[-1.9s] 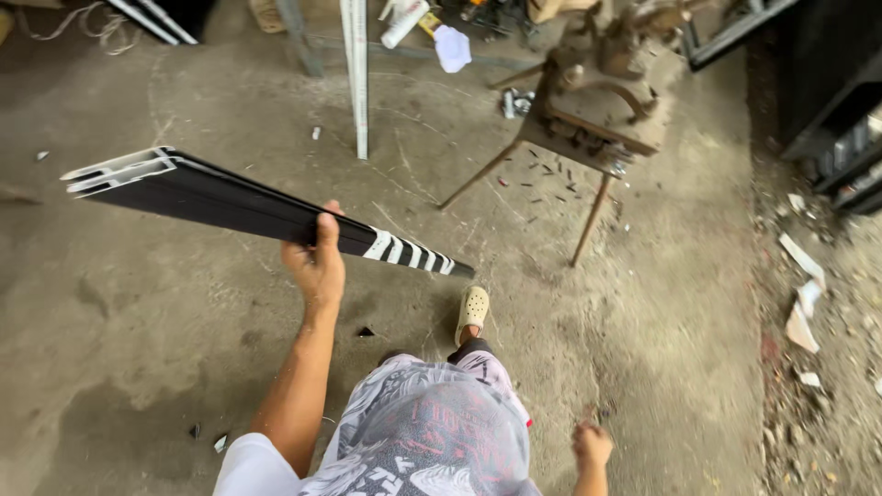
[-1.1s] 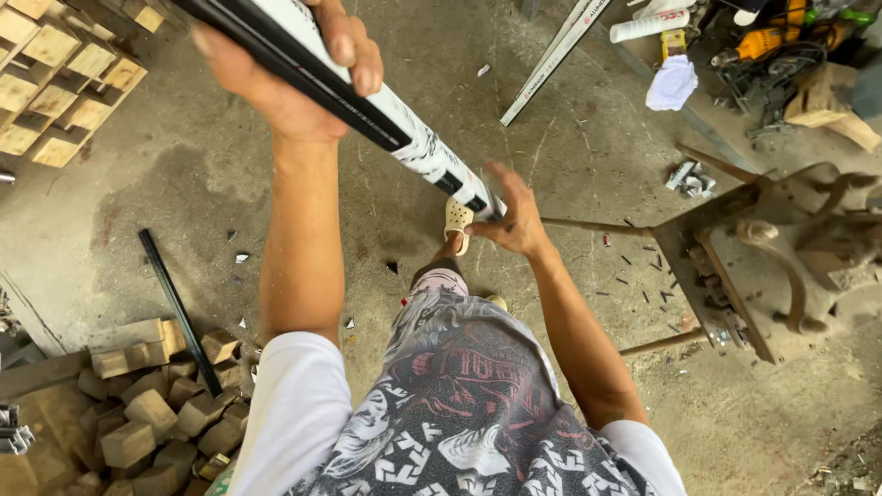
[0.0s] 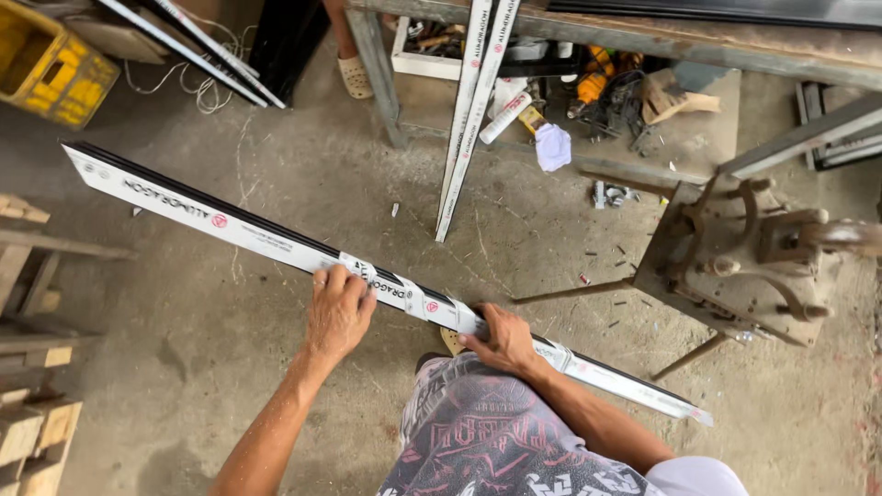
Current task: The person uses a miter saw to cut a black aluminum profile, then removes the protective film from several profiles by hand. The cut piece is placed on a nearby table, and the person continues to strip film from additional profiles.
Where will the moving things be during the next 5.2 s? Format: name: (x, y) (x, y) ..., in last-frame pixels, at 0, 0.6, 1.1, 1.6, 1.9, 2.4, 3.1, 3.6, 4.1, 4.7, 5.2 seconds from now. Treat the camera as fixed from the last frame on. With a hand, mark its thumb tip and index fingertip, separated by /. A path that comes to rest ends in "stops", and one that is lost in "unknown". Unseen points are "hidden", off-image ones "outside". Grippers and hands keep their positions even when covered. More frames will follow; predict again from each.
black aluminum profile bundle: (393, 291) (442, 263) (448, 258) (436, 236) (428, 240) (432, 242) (433, 237) (424, 233) (454, 261) (425, 261) (457, 281)
strip of white printed protective film: (361, 273) (430, 240) (416, 231) (424, 248) (435, 245) (442, 235) (439, 239) (445, 254) (476, 263) (455, 288) (469, 297)
left hand: (375, 291)/(363, 288) (370, 243)/(354, 233) (424, 254)/(420, 242) (413, 233)/(413, 223) (393, 254)/(379, 209) (425, 215)/(423, 208) (429, 236)/(426, 228) (431, 233)/(425, 237) (441, 281)/(407, 228) (427, 255)/(417, 244) (443, 251)/(435, 259)
right hand: (463, 339)/(476, 309) (490, 345)/(487, 304) (486, 318)/(503, 280) (511, 334)/(492, 295) (531, 334)/(496, 324) (506, 327)/(493, 302) (518, 334)/(481, 303) (489, 327)/(499, 289) (526, 344)/(485, 320) (479, 342)/(479, 304) (481, 339)/(485, 306)

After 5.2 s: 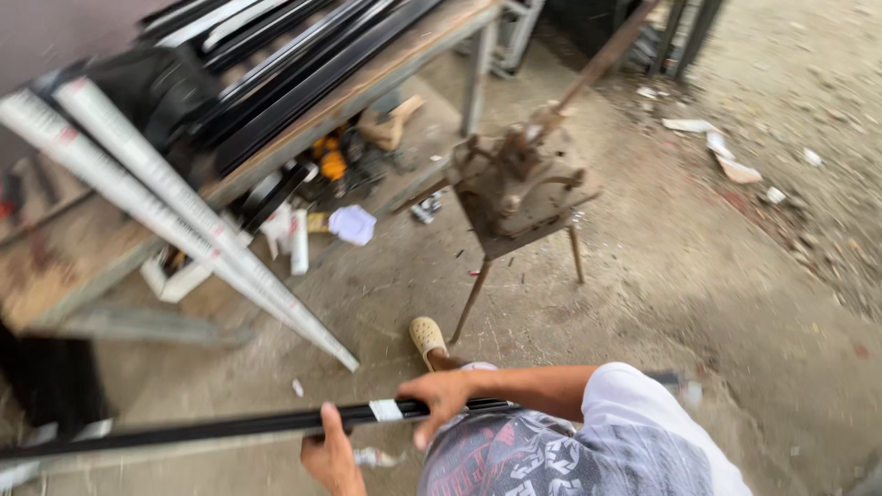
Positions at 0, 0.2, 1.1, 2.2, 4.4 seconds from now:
black aluminum profile bundle: (361, 413) (387, 404) (377, 403) (342, 406) outside
strip of white printed protective film: (383, 412) (401, 400) (404, 420) (399, 340) (494, 296)
left hand: (328, 404)/(332, 414) (349, 410)/(345, 401) (326, 400)/(302, 400) (283, 399)/(302, 392) outside
right hand: (419, 436)/(400, 405) (430, 427)/(412, 408) (418, 436)/(406, 393) (404, 336)/(396, 340) (611, 219)/(607, 223)

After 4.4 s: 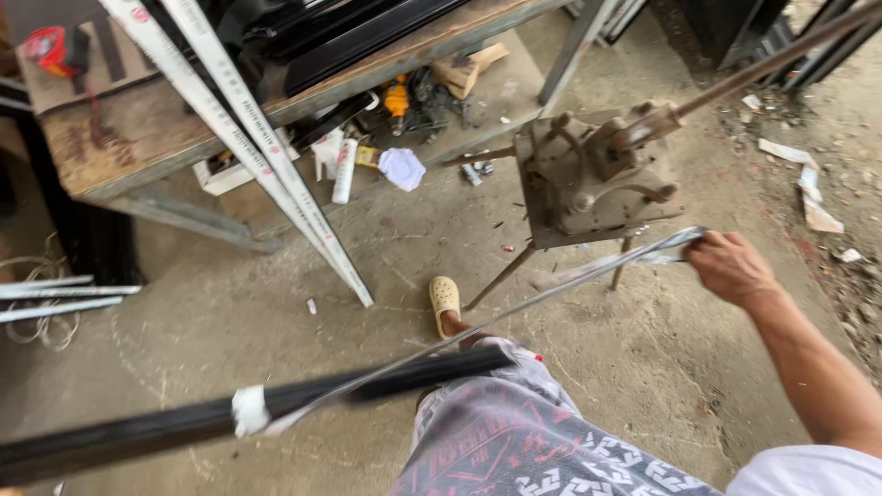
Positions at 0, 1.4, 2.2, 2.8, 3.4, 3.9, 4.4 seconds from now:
black aluminum profile bundle: (193, 422) (353, 261) outside outside outside stops
pair of black aluminum profiles with white film: (251, 138) (251, 138) (251, 138) (251, 138) (251, 138) (231, 107) (247, 116)
strip of white printed protective film: (537, 296) (411, 263) (556, 22) outside (473, 44) (414, 95) (381, 190)
left hand: outside/(2, 485) (213, 342)/(242, 315) (372, 86)/(382, 92) (354, 56)/(380, 85) (296, 56)/(225, 83) (231, 59)/(159, 61) (221, 57)/(171, 65)
right hand: (696, 258)/(688, 259) (400, 214)/(388, 230) outside outside (491, 10)/(486, 7) (431, 107)/(425, 106) (375, 195)/(369, 192)

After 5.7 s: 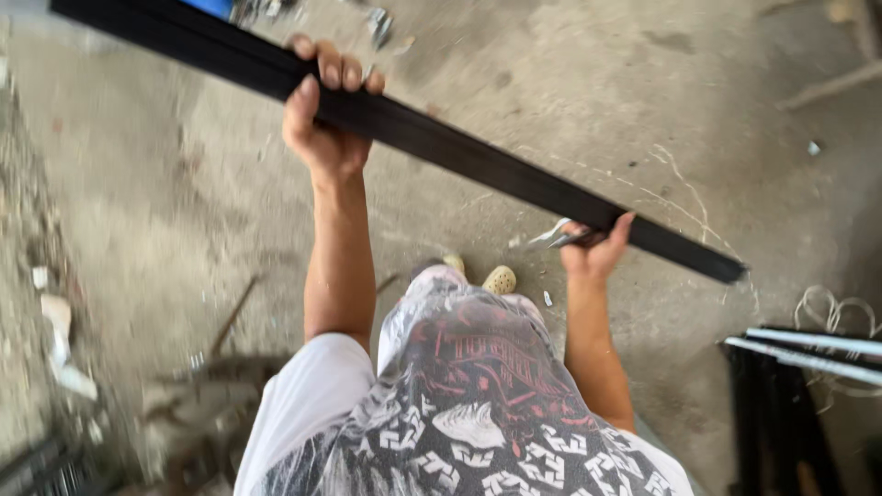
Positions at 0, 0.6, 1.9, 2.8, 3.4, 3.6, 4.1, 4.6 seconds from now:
pair of black aluminum profiles with white film: (413, 132) (477, 92) outside outside outside outside outside outside
strip of white printed protective film: (562, 234) (531, 142) outside outside outside outside outside outside
left hand: (310, 91)/(304, 53) (180, 122)/(158, 132) outside outside outside outside outside outside
right hand: (647, 201)/(613, 192) (576, 61)/(566, 58) outside outside outside outside outside outside

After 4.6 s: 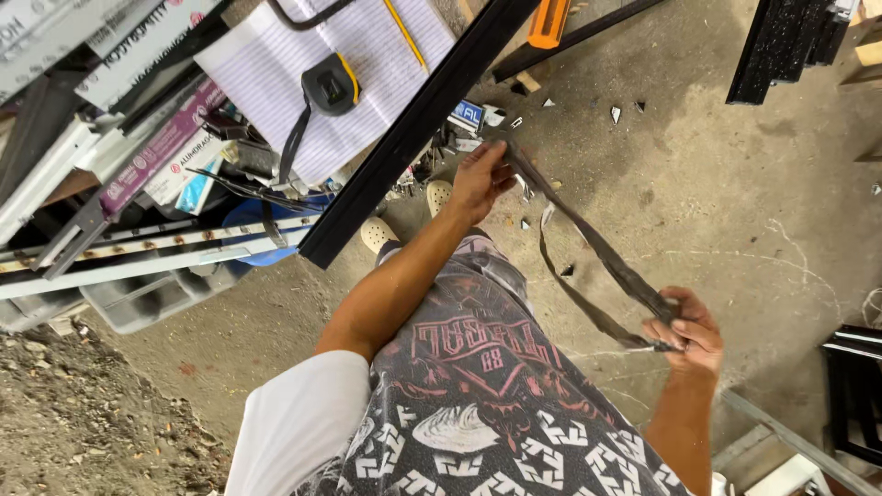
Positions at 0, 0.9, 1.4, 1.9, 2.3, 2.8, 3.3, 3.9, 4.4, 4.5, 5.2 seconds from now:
pair of black aluminum profiles with white film: (469, 58) (469, 58) (469, 58) (469, 58) (469, 58) (469, 58) outside outside (526, 32) (520, 42) (533, 101)
strip of white printed protective film: (599, 251) (518, 187) (471, 62) (475, 61) (479, 64) (495, 43) (490, 67) (506, 50) (501, 122) (502, 131) (492, 155)
left hand: (510, 134)/(514, 140) (525, 181)/(539, 177) (411, 18)/outside (482, 104)/(442, 19) (449, 84)/(428, 16) (471, 67)/outside (454, 82)/(443, 43) (477, 68)/(450, 29) (471, 127)/(450, 103) (465, 143)/(447, 114) (513, 178)/(504, 180)
right hand: (680, 323)/(662, 288) (546, 207)/(534, 210) (492, 89)/(494, 89) (491, 70)/(490, 75) (502, 80)/(500, 84) (517, 62)/(512, 68) (524, 90)/(523, 101) (544, 65)/(535, 78) (545, 155)/(545, 167) (551, 171)/(550, 181) (492, 149)/(486, 133)

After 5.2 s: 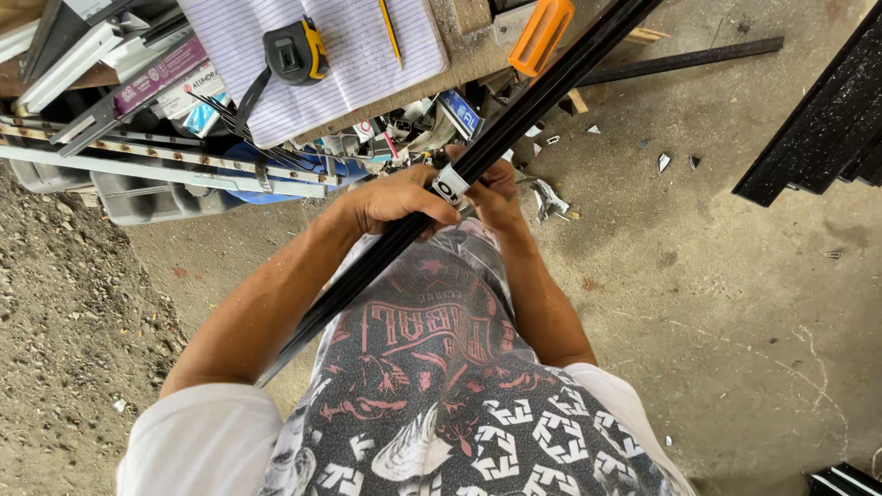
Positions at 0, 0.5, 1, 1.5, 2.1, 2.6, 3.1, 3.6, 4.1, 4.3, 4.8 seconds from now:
pair of black aluminum profiles with white film: (489, 145) (495, 162) (503, 150) (487, 150) (465, 167) (451, 184) (446, 185) stops
strip of white printed protective film: (451, 185) (457, 189) (455, 202) (444, 202) (424, 210) (443, 220) (463, 238) (464, 238) (463, 238) (469, 238) (458, 253)
left hand: (456, 217)/(454, 215) (451, 207)/(462, 196) (464, 238)/(435, 191) (438, 237)/(436, 214) (424, 249)/(421, 223) (421, 246)/(417, 205) (416, 246)/(428, 169) (415, 245)/(425, 168) (414, 244)/(422, 171) (413, 245)/(421, 171) (411, 245)/(419, 179)
right hand: (459, 177)/(457, 158) (477, 196)/(468, 190) (474, 206)/(476, 199) (454, 219)/(458, 228) (438, 215)/(448, 223) (465, 253)/(466, 255) (496, 285)/(506, 273) (514, 283)/(511, 273) (509, 278)/(510, 273) (524, 279)/(526, 278) (518, 320)/(517, 321)

